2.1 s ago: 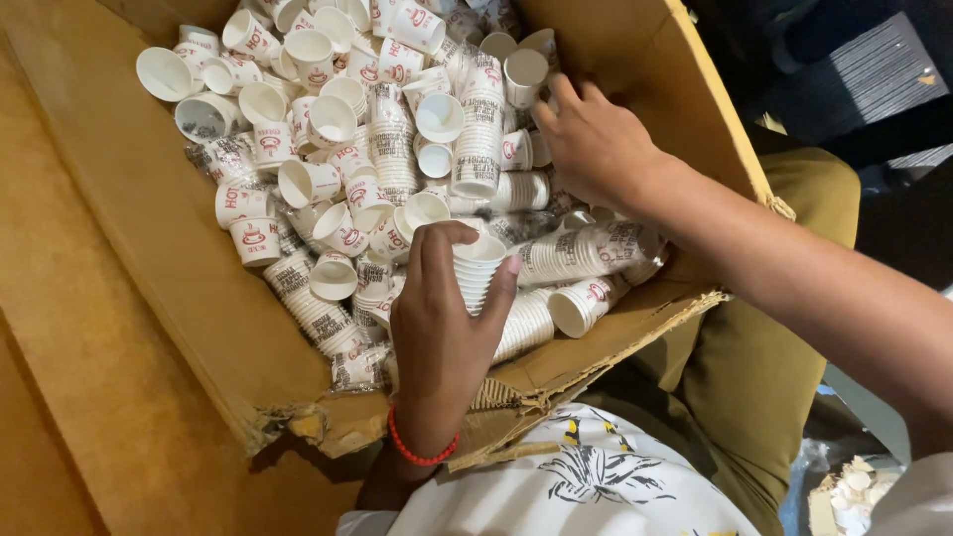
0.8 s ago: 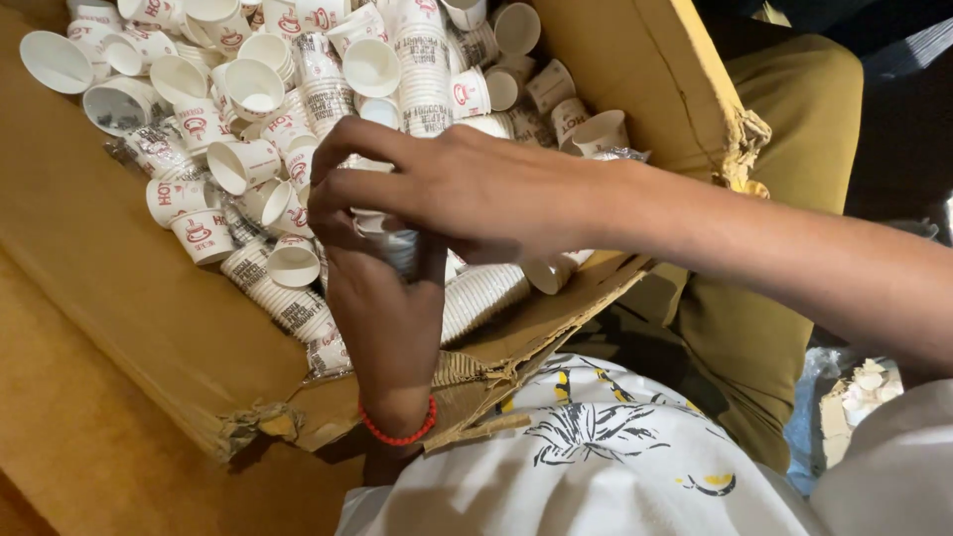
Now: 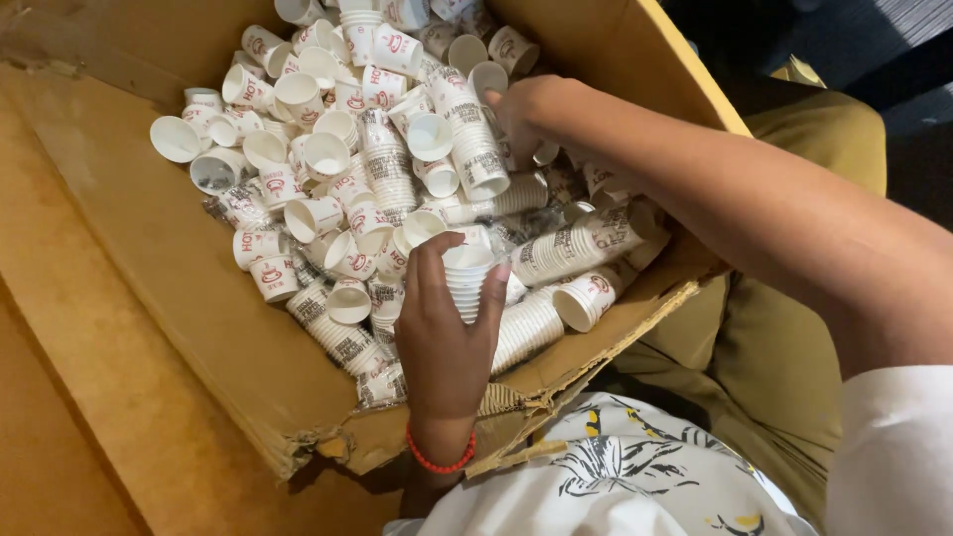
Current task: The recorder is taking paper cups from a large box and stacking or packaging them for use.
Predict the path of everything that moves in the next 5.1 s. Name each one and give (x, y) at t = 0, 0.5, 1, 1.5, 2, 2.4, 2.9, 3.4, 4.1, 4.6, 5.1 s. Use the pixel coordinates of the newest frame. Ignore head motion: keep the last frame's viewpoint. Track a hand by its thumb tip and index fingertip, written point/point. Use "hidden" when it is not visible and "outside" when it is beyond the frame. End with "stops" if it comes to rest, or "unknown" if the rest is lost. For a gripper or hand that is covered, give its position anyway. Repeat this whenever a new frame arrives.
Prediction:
tall stack of paper cups: (468, 283) (466, 280) (455, 283) (462, 284) (456, 283) (454, 288) (472, 297) (412, 331) (430, 322) (464, 328) (476, 305)
white paper cup with red print: hidden (464, 89) (437, 92) (492, 193) (450, 208) hidden hidden hidden hidden hidden hidden
white paper cup with red print: hidden hidden hidden hidden hidden hidden hidden (410, 150) (410, 175) hidden hidden
white paper cup with red print: hidden hidden hidden hidden hidden hidden hidden hidden (415, 117) (470, 248) (459, 201)
left hand: (505, 266)/(459, 243) (506, 262)/(461, 241) (489, 266)/(425, 226) (500, 275)/(434, 225) (495, 264)/(434, 245) (481, 267)/(366, 224) (507, 281)/(441, 229) (361, 296)/(363, 250) (400, 284)/(389, 236) (440, 278)/(425, 230) (500, 285)/(432, 222)
right hand: (529, 171)/(494, 85) (471, 133)/(484, 108) (415, 153)/(434, 106) (475, 261)/(459, 223) (456, 226)/(404, 191) (465, 272)/(400, 229) (464, 120)/(429, 124) (394, 176)/(395, 142) (412, 121)/(395, 141) (463, 245)/(417, 256) (476, 204)/(418, 182)

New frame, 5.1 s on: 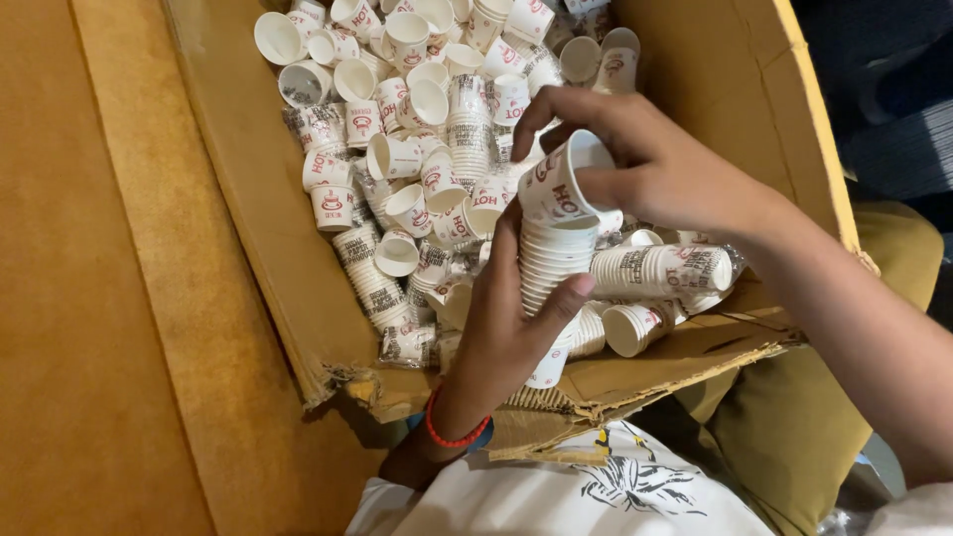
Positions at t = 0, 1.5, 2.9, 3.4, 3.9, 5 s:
tall stack of paper cups: (551, 290) (516, 286) (510, 234) (513, 245) (530, 240) (560, 264)
white paper cup with red print: hidden hidden (511, 233) (551, 177) (560, 168) (481, 196)
left hand: (588, 278)/(529, 193) (487, 242)/(484, 180) (393, 248)/(411, 194) (381, 251)/(401, 196) (398, 249)/(416, 192) (461, 245)/(458, 176)
right hand: (581, 190)/(526, 148) (531, 153)/(559, 161) (529, 270)/(518, 200) (545, 211)/(548, 148) (549, 198)/(539, 147) (583, 157)/(543, 110)

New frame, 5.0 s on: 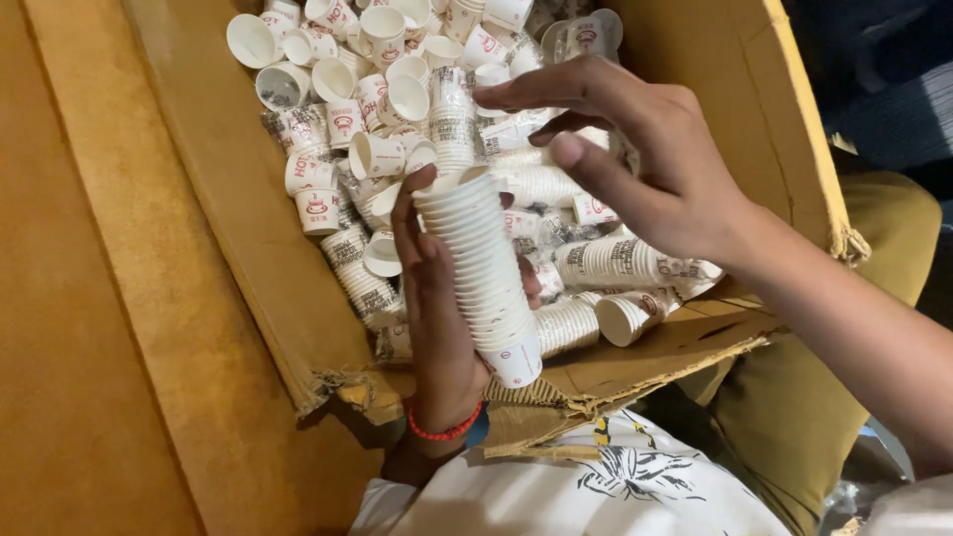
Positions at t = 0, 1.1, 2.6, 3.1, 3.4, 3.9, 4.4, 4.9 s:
tall stack of paper cups: (482, 277) outside outside stops
left hand: (434, 242)/(431, 170) (864, 437)/(873, 412) outside (851, 462)/(830, 446) (846, 436)/(819, 424) outside/(939, 386) outside outside
right hand: (551, 143)/(508, 96) outside outside outside outside outside outside outside

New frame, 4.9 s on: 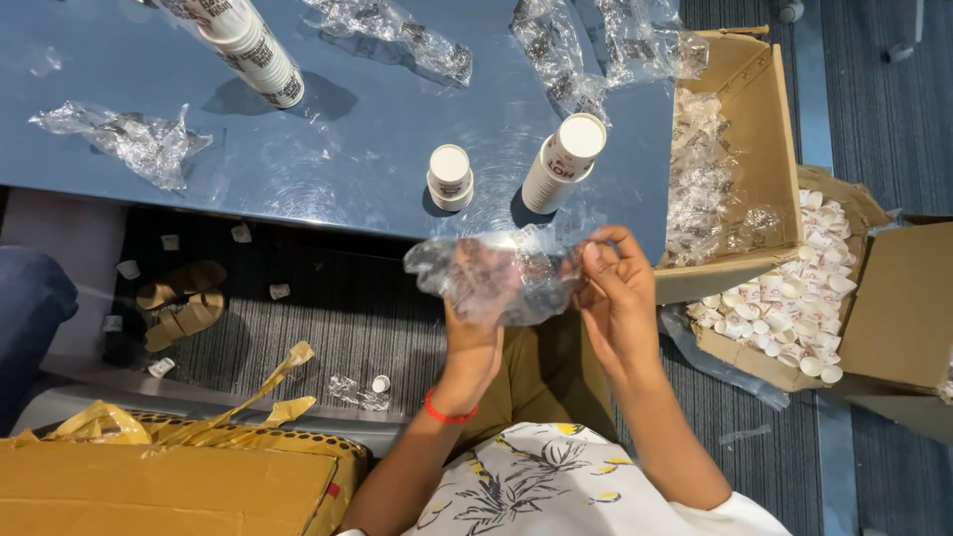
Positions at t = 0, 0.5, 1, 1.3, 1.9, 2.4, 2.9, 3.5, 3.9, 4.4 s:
tall stack of paper cups: (561, 164) (561, 164) (590, 178) (589, 156) (582, 206) (606, 218) (596, 217) (572, 275) (299, 145) (302, 91)
clear printed plastic sleeve: (503, 272) (558, 103) (594, 161) (590, 149) (586, 209) (602, 221) (595, 218) (574, 274) (295, 147) (301, 91)
left hand: (510, 279)/(482, 241) (546, 160)/(545, 141) (558, 242)/(544, 191) (569, 247)/(548, 208) (593, 272)/(590, 253) (598, 255)/(599, 216) (578, 258)/(602, 218) (548, 265)/(515, 228) (388, 306)/(360, 291) (400, 310)/(383, 300)
right hand: (590, 249)/(585, 246) (643, 141)/(644, 124) (601, 227)/(597, 206) (576, 247)/(593, 220) (611, 243)/(623, 235) (599, 263)/(623, 227) (591, 266)/(599, 246) (616, 292)/(678, 236) (427, 135)/(460, 60) (375, 88)/(423, 80)

